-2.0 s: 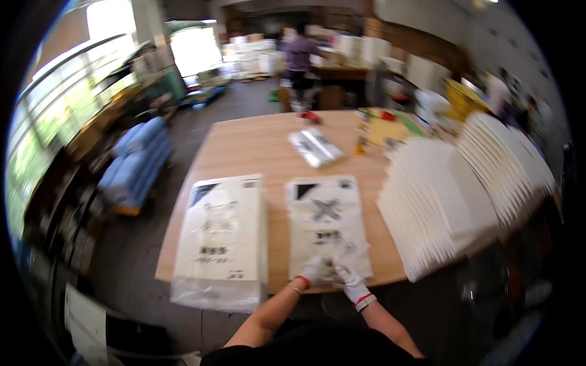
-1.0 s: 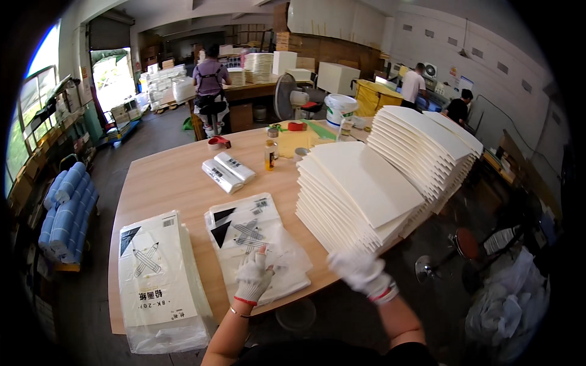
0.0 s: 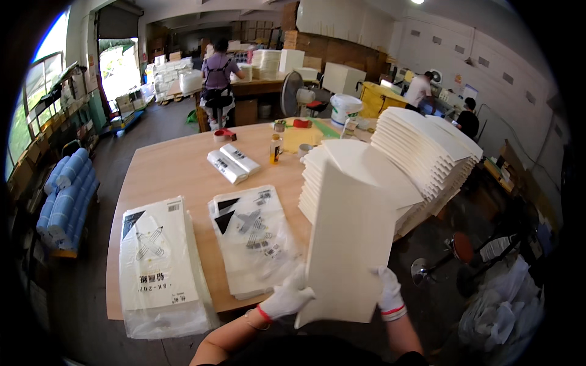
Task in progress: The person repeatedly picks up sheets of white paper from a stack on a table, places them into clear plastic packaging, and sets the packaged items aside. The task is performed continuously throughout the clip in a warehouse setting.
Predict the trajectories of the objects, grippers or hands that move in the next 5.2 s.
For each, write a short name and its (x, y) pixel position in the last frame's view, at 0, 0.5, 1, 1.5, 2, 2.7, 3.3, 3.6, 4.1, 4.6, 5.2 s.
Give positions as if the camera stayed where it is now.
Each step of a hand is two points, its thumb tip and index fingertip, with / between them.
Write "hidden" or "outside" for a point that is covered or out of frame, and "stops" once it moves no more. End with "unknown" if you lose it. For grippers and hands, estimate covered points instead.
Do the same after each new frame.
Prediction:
clear printed plastic bag: (256, 238) (257, 235) (254, 235) (256, 225) (271, 272) (266, 273) (155, 260) stops
bundle of white paper sheets: (350, 247) (366, 259) (295, 262) (277, 262) (276, 284) (265, 271) (154, 256) stops
clear printed plastic bag: hidden hidden hidden hidden (248, 218) (248, 218) (248, 218) (248, 218) (255, 238) (254, 237) (256, 232)
left hand: (319, 296)/(317, 268) (294, 265)/(293, 252) (309, 268)/(309, 256) (249, 254)/(245, 249) (254, 326)/(252, 324) (248, 315)/(250, 313) (133, 325)/(133, 323) (225, 328)/(226, 327) (263, 283)/(263, 282) (254, 252)/(254, 255) (267, 244)/(264, 238)
right hand: (382, 267)/(368, 266) (353, 292)/(360, 279) (310, 281)/(316, 267) (311, 247)/(310, 234) (324, 311)/(325, 289) (313, 298)/(306, 296) (200, 311)/(199, 310) (261, 308)/(257, 309) (300, 300)/(296, 301) (277, 265)/(281, 263) (272, 274)/(274, 267)

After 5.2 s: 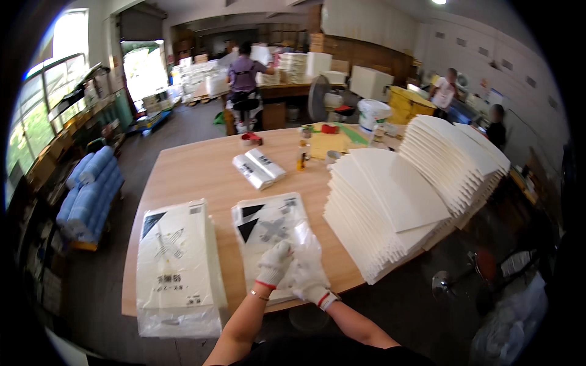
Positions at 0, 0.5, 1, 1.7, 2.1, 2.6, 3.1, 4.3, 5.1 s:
clear printed plastic bag: (279, 242) (287, 251) (277, 253) (272, 251) (287, 243) (283, 242) (294, 290) (177, 262) (173, 266)
bundle of white paper sheets: (401, 188) (406, 187) (376, 266) (338, 287) (317, 287) (298, 286) (295, 296) (177, 257) (173, 259)
clear printed plastic bag: hidden hidden hidden hidden hidden hidden (273, 225) (273, 225) (280, 248)
left hand: (291, 255)/(288, 248) (316, 279)/(316, 263) (341, 299)/(348, 285) (294, 267)/(290, 249) (317, 287)/(318, 273) (265, 272)/(259, 262) (267, 335)/(264, 329) (143, 315)/(144, 311) (285, 296)/(287, 293)
right hand: (293, 284)/(296, 277) (406, 216)/(410, 204) (398, 293)/(390, 292) (351, 321)/(356, 310) (329, 291)/(340, 282) (327, 261)/(330, 250) (334, 319)/(336, 301) (215, 316)/(213, 317) (318, 314)/(314, 312)

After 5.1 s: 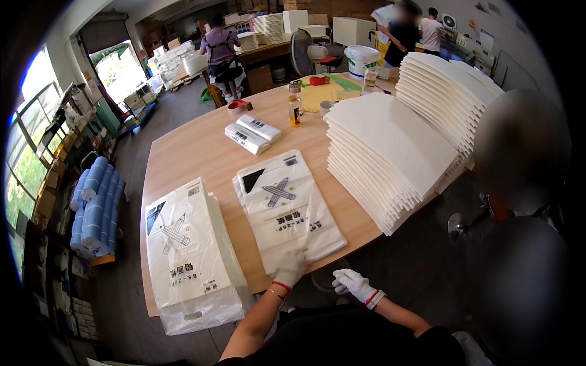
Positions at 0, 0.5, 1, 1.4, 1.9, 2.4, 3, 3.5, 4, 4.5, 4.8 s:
clear printed plastic bag: (287, 212) (289, 212) (285, 208) (282, 210) (288, 213) (288, 213) (280, 213) (292, 202) (294, 217) (305, 242) (304, 244)
bundle of white paper sheets: (403, 137) (403, 137) (403, 137) (403, 137) (409, 135) (392, 220) (345, 231) (319, 239) (310, 256) (304, 240) (303, 239)
left hand: (302, 261)/(304, 257) (301, 251)/(297, 252) (292, 215)/(288, 218) (299, 223)/(291, 207) (352, 244)/(354, 235) (356, 261)/(352, 233) (303, 221)/(291, 203) (316, 246)/(317, 231) (279, 264)/(273, 262) (285, 300)/(285, 296) (288, 296)/(288, 295)
right hand: (339, 275)/(334, 274) (309, 250)/(307, 250) (302, 240)/(303, 224) (333, 244)/(327, 231) (422, 180)/(422, 169) (434, 229)/(427, 220) (370, 261)/(370, 251) (334, 225)/(344, 210) (348, 249)/(344, 225) (353, 275)/(351, 263) (360, 277)/(356, 270)

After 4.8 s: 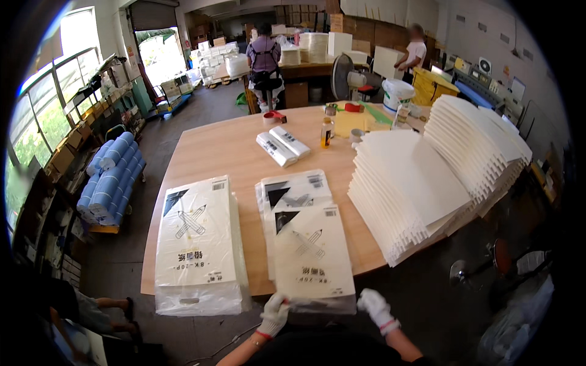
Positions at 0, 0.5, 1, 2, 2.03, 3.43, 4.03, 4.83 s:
clear printed plastic bag: (312, 258) (199, 233) (199, 243) stops
bundle of white paper sheets: (312, 253) (199, 227) (198, 236) stops
clear printed plastic bag: (295, 195) (295, 195) (295, 195) (306, 226) (306, 225) (306, 226) (306, 231) (304, 222)
bundle of white paper sheets: (423, 174) (423, 174) (423, 174) (423, 174) (423, 174) (402, 253) (382, 264) (322, 268)
left hand: (286, 303)/(286, 302) (170, 291)/(171, 290) (285, 313)/(283, 304) (290, 235)/(290, 239) (292, 234)/(291, 239) (359, 276)/(367, 268) (322, 252)/(317, 226) (295, 256)/(293, 247)
right hand: (357, 301)/(354, 294) (250, 289)/(243, 286) (324, 299)/(320, 299) (334, 256)/(339, 247) (335, 255)/(340, 247) (433, 261)/(430, 256) (382, 304)/(388, 292) (347, 244)/(352, 232)

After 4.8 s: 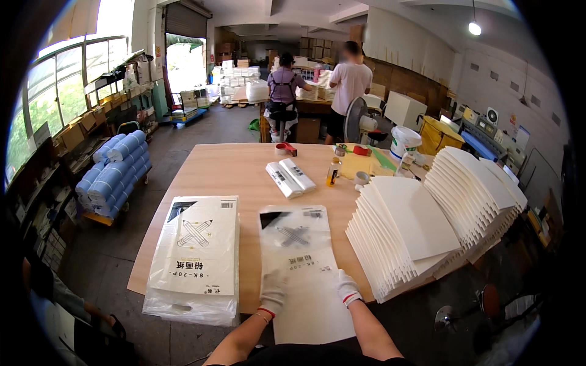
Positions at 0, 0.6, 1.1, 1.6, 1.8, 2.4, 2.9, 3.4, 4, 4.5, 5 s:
clear printed plastic bag: (297, 252) (302, 300) (300, 287) (195, 254) (191, 257) (188, 252) stops
bundle of white paper sheets: (309, 297) (302, 303) (300, 285) (195, 248) (192, 250) (189, 246) stops
left hand: (284, 283)/(284, 274) (274, 348)/(269, 346) (274, 325)/(275, 325) (150, 296)/(154, 295) (132, 306)/(134, 301) (151, 274)/(143, 264) (262, 335)/(263, 328) (293, 297)/(294, 294) (282, 256)/(280, 261) (302, 264)/(301, 250) (336, 288)/(340, 277)
right hand: (335, 277)/(342, 267) (330, 338)/(333, 324) (341, 322)/(334, 318) (227, 306)/(228, 315) (233, 303)/(236, 313) (213, 253)/(224, 258) (277, 338)/(278, 332) (315, 328)/(314, 323) (313, 281)/(320, 276) (312, 289)/(311, 281) (413, 241)/(419, 228)

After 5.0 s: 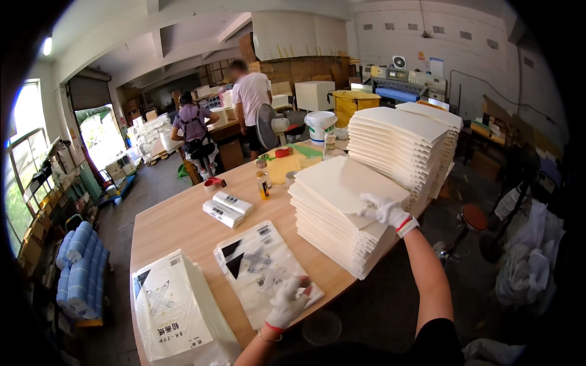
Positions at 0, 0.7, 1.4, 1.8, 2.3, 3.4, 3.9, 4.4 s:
clear printed plastic bag: (266, 273) (266, 273) (259, 276) (269, 270) (266, 269) (257, 296) (176, 314) (174, 317)
bundle of white paper sheets: (353, 188) (351, 264) (348, 259) (308, 288) (297, 308) (257, 294) (173, 309) (171, 311)
clear printed plastic bag: hidden hidden hidden hidden hidden (229, 276) (229, 276) (249, 273)
left hand: (309, 288)/(306, 278) (321, 302)/(323, 289) (283, 285)/(264, 271) (320, 296)/(315, 282) (255, 304)/(250, 302) (250, 344)/(249, 347) outside (286, 316)/(285, 313)
right hand: (361, 213)/(362, 199) (384, 265)/(380, 258) (356, 294)/(353, 285) (326, 297)/(328, 283) (312, 282)/(309, 265) (293, 314)/(285, 312) (238, 350)/(235, 352) (319, 327)/(316, 327)

